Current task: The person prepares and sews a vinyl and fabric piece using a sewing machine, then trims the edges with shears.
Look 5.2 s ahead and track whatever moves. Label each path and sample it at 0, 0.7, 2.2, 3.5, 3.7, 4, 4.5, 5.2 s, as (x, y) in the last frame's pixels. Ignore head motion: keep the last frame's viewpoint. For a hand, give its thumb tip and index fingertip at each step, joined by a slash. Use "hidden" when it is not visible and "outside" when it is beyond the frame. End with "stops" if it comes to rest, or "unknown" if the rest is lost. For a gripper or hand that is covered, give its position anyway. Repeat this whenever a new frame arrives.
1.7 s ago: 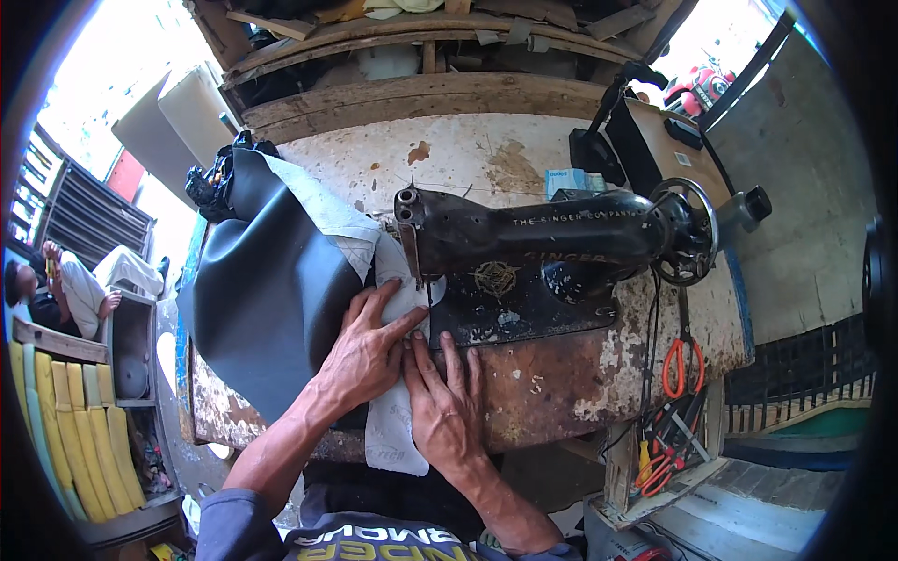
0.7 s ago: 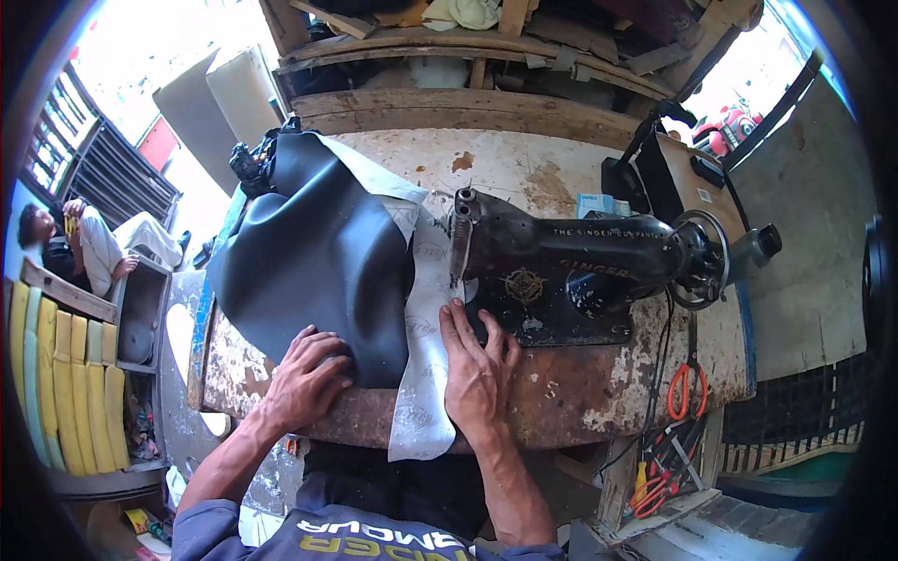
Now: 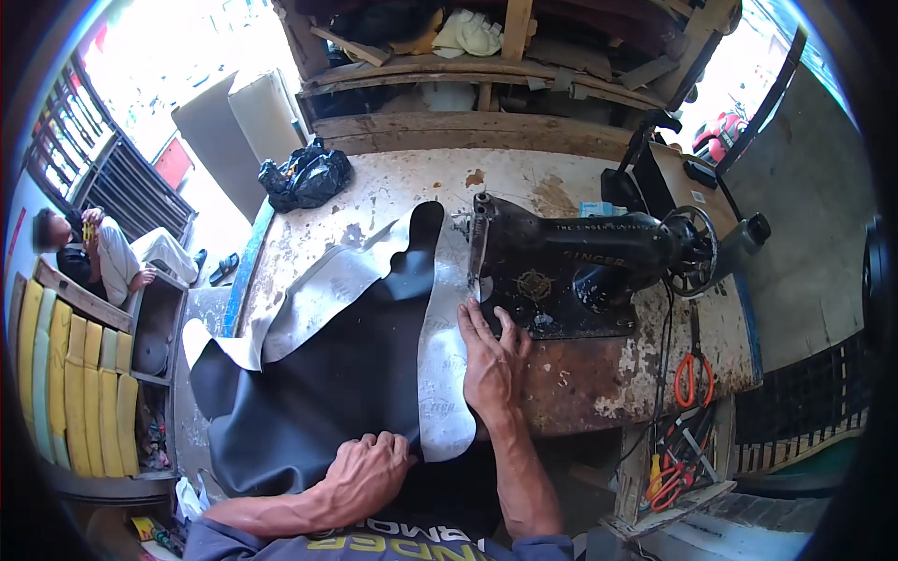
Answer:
black vinyl piece with white fabric backing: (344, 365) (361, 369) (379, 350) (382, 349) (384, 349) (374, 348) (382, 352) (380, 337)
left hand: (411, 471)/(392, 455) (433, 328)/(453, 307) (441, 311)/(457, 296) (438, 321)/(461, 300) (434, 317)/(455, 303) (426, 317)/(450, 306) (419, 332)/(457, 309) (433, 342)/(466, 315)
right hand: (475, 343)/(464, 308) (449, 360)/(456, 316) (465, 367)/(450, 336) (458, 370)/(452, 341) (458, 367)/(451, 337) (429, 361)/(433, 335) (424, 369)/(423, 340) (443, 384)/(435, 350)

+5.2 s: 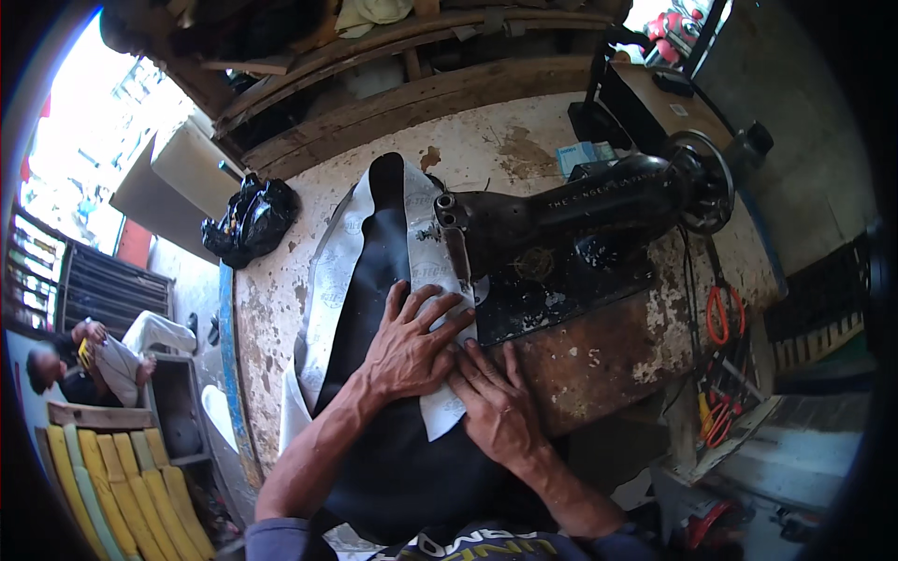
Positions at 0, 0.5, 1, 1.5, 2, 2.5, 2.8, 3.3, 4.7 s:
black vinyl piece with white fabric backing: (386, 372) (388, 356) (380, 365) (383, 365) (376, 353) (381, 354) (378, 358) (378, 352) (364, 350)
left hand: (442, 357)/(468, 316) (439, 335)/(462, 300) (419, 361)/(461, 308) (448, 366)/(461, 310) (444, 350)/(464, 297) (435, 349)/(459, 308) (424, 345)/(454, 307) (434, 348)/(457, 309) (440, 337)/(457, 300)
right hand: (467, 396)/(447, 366) (464, 373)/(448, 341) (460, 374)/(452, 341) (469, 397)/(475, 370) (472, 396)/(477, 371) (470, 390)/(475, 365) (469, 390)/(474, 363) (468, 393)/(476, 362) (454, 392)/(462, 357)

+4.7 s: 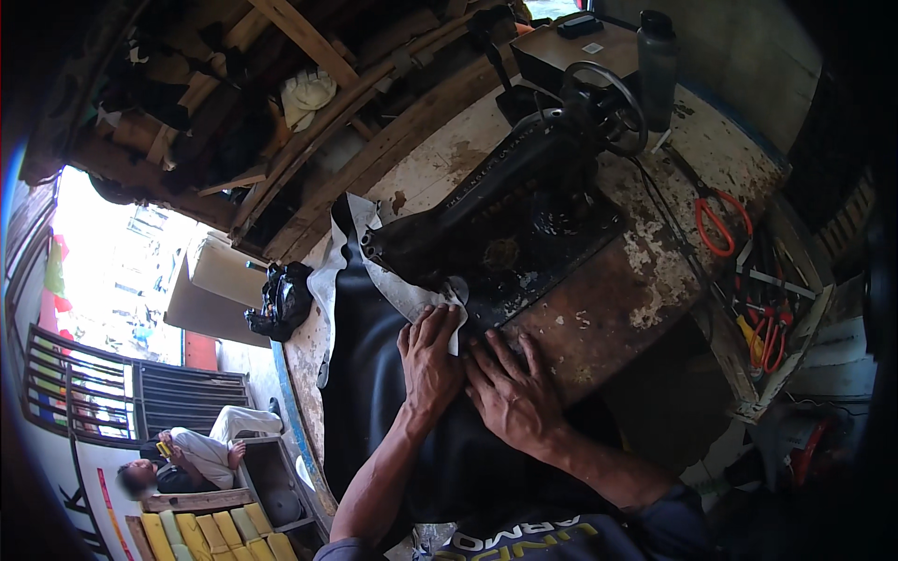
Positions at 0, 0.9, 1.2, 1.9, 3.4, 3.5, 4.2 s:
black vinyl piece with white fabric backing: (386, 372) (381, 356) (377, 355) (377, 367) (368, 346) (369, 347) (368, 333)
left hand: (454, 346)/(456, 310) (443, 338)/(454, 308) (436, 337)/(449, 315) (458, 343)/(465, 318) (451, 321)/(455, 307) (452, 321)/(455, 307) (441, 313)/(448, 297)
right hand: (471, 389)/(470, 356) (448, 410)/(455, 366) (445, 409)/(449, 366) (446, 403)/(448, 365) (436, 371)/(428, 344) (434, 367)/(424, 339) (440, 354)/(432, 335)

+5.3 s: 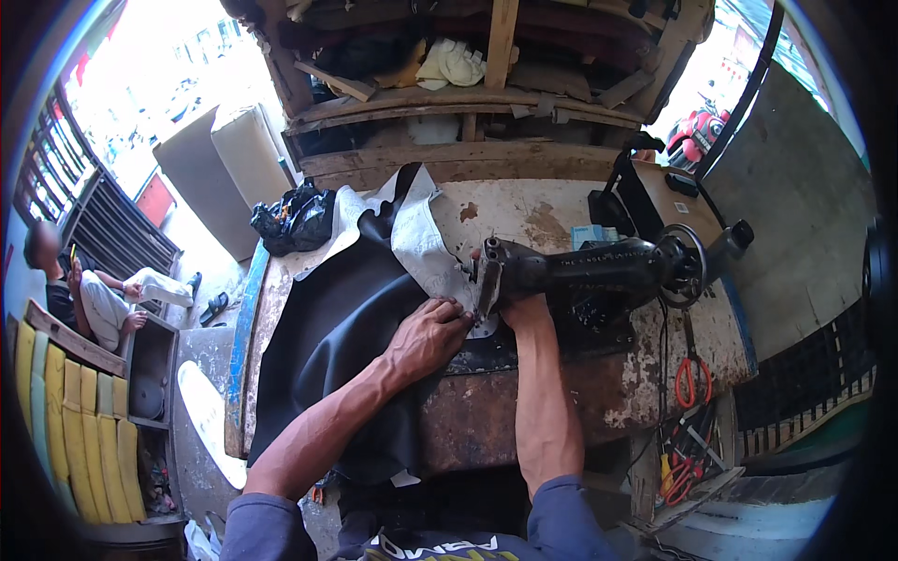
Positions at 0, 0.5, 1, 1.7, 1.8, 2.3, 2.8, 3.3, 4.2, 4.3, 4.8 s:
black vinyl piece with white fabric backing: (354, 316) (352, 311) (352, 311) (307, 382) (297, 398) (293, 415) (318, 438) (365, 414) (391, 409) (390, 410) (345, 419)
large orange-handled shears: (692, 360) (692, 360) (692, 360) (690, 352) (690, 350) (514, 446) (450, 419) (439, 418) (420, 349) (431, 351) (453, 420)
left hand: (464, 337)/(474, 318) (457, 338)/(468, 318) (454, 318)/(459, 296) (403, 402)/(396, 374) (386, 418)/(378, 390) (355, 396)/(360, 380) (403, 473)/(416, 463) (349, 236)/(340, 245) (389, 286)/(390, 280) (394, 286)/(394, 280) (393, 288)/(391, 272)
right hand: (505, 261)/(494, 250) (490, 269)/(485, 252) (503, 274)/(507, 259) (686, 361)/(692, 353) (686, 364)/(696, 353) (537, 450)/(513, 443) (459, 433)/(453, 413) (431, 442)/(443, 402) (422, 373)/(447, 337) (437, 377)/(463, 335) (463, 430)/(477, 378)

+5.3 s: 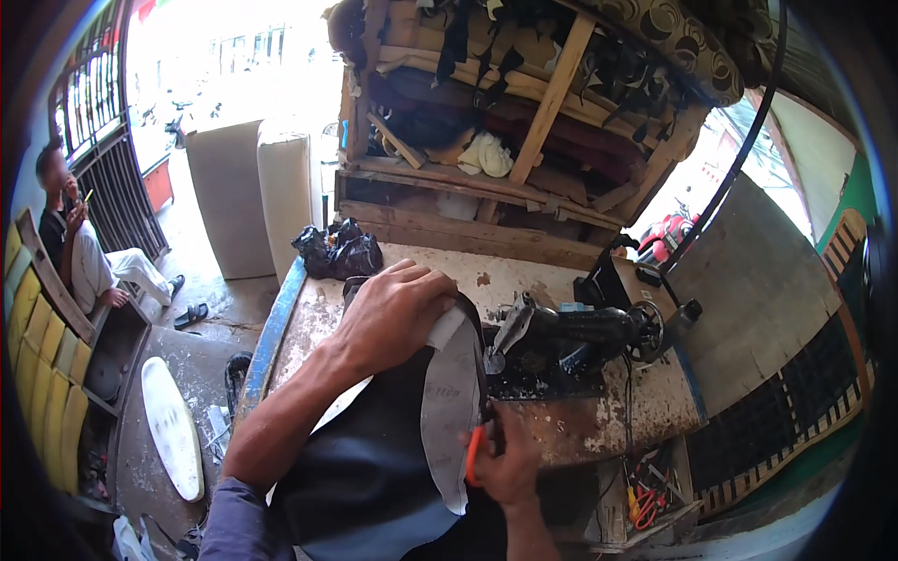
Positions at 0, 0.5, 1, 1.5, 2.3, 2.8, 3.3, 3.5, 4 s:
black vinyl piece with white fabric backing: (386, 421) (402, 418) (392, 441) (388, 437) (378, 454) (396, 428) (402, 447) (400, 453) (401, 462)
large orange-handled shears: (481, 428) (550, 417) stops
left hand: (448, 305)/(449, 296) (486, 316)/(494, 295) (461, 328)/(453, 320) (432, 346)/(439, 311) (373, 410)/(377, 378) (410, 362)/(407, 351) (442, 402)/(474, 342) (449, 395)/(488, 359) (467, 393)/(452, 373)
right hand: (467, 434)/(496, 402) (503, 379)/(523, 346) (482, 357)/(467, 357) (456, 383)/(456, 376) (426, 360)/(413, 344) (429, 421)/(453, 389) (484, 402)/(485, 392) (482, 406)/(481, 404) (481, 397)/(482, 381)

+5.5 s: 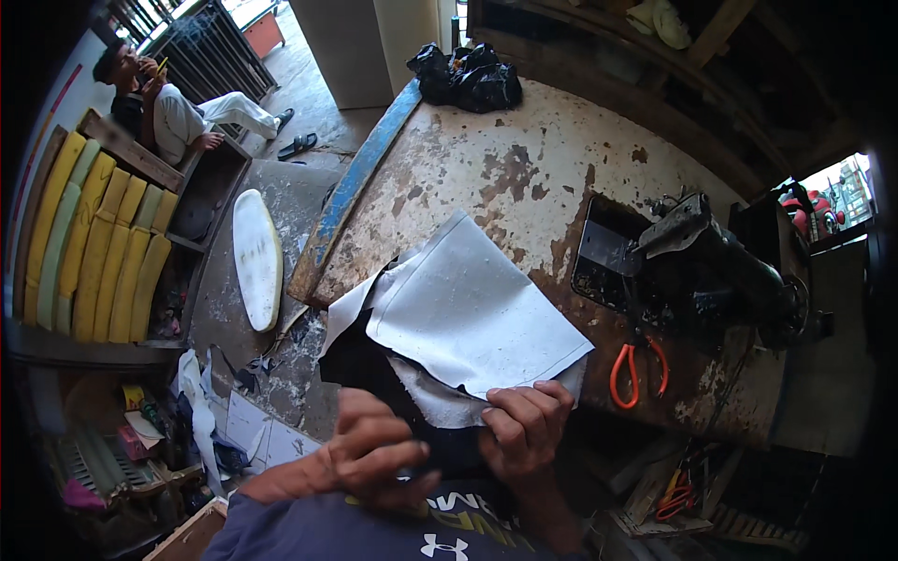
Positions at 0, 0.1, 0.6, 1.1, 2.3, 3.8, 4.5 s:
black vinyl piece with white fabric backing: (442, 337) (446, 336) (453, 333) (444, 333) (527, 343) (468, 364) (424, 350)
large orange-handled shears: (636, 339) (636, 339) (636, 339) (631, 335) (595, 383) (585, 280) (552, 105)
left hand: (442, 455)/(434, 435) (440, 445)/(439, 433) (453, 386)/(452, 399) (448, 365)/(456, 336) (634, 239)/(647, 238) (579, 273)/(593, 241) (550, 318)/(488, 246)
right hand: (485, 414)/(485, 411) (484, 410)/(485, 406) (488, 417)/(488, 411) (613, 371)/(633, 353) (583, 467)/(613, 390) (613, 389)/(586, 299) (542, 139)/(571, 88)

